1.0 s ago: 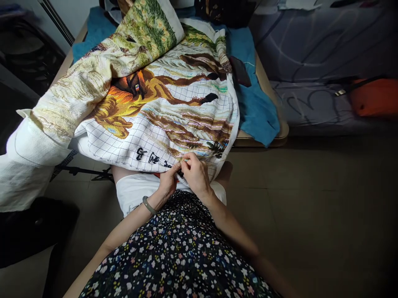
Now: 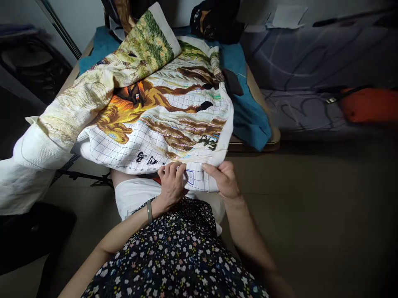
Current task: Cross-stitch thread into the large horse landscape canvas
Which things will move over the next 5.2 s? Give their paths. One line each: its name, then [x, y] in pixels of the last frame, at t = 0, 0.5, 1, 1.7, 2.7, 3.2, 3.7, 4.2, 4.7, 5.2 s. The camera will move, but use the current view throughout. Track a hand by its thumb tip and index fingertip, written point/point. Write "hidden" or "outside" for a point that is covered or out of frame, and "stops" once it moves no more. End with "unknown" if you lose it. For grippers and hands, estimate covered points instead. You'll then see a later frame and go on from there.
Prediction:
large horse landscape cross-stitch canvas: [152, 109] [151, 105] [151, 104] [146, 104] stops
needle with yellow thread: hidden hidden [178, 163] [218, 142] [262, 139] [170, 160] stops
left hand: [187, 177]/[185, 165] [153, 159]/[155, 155] [162, 157]/[160, 151] [165, 151]/[163, 146] [165, 155]/[164, 148] [166, 155]/[162, 145] stops
right hand: [205, 164]/[200, 164] [160, 178]/[158, 159] [179, 166]/[177, 159] [209, 144]/[207, 145] [273, 133]/[265, 140] [172, 161]/[170, 161] stops

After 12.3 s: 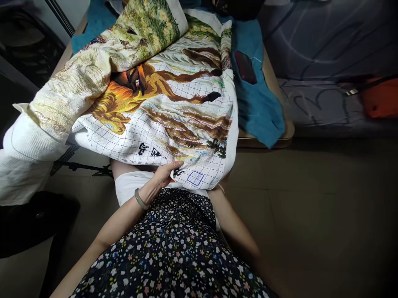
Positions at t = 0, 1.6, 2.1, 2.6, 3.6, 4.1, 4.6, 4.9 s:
needle with yellow thread: hidden hidden hidden hidden [190, 162] [187, 157] [279, 143] [189, 164]

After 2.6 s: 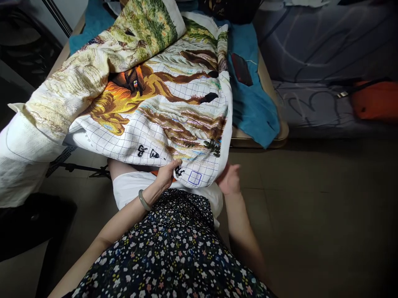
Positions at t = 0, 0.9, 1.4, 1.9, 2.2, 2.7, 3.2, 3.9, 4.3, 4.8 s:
needle with yellow thread: hidden [188, 163] [185, 157] [274, 142] [187, 164] [186, 164] [185, 165] [185, 163] [186, 157] [284, 151]

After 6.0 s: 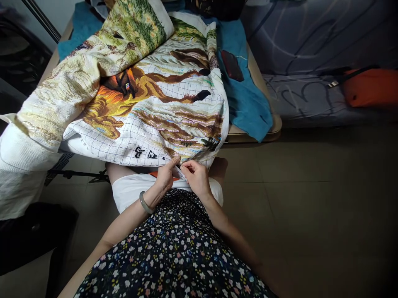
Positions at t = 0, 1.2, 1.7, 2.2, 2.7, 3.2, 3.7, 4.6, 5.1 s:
needle with yellow thread: [181, 166] [181, 156] [337, 148] [269, 147] [185, 163] [183, 163] stops
right hand: [182, 166]/[181, 168] [181, 158]/[181, 157] [378, 144]/[340, 137] [279, 150]/[279, 144] [185, 164]/[183, 166] [185, 164]/[181, 166] [184, 165]/[183, 166] [181, 164]/[179, 165] [183, 165]/[186, 162]

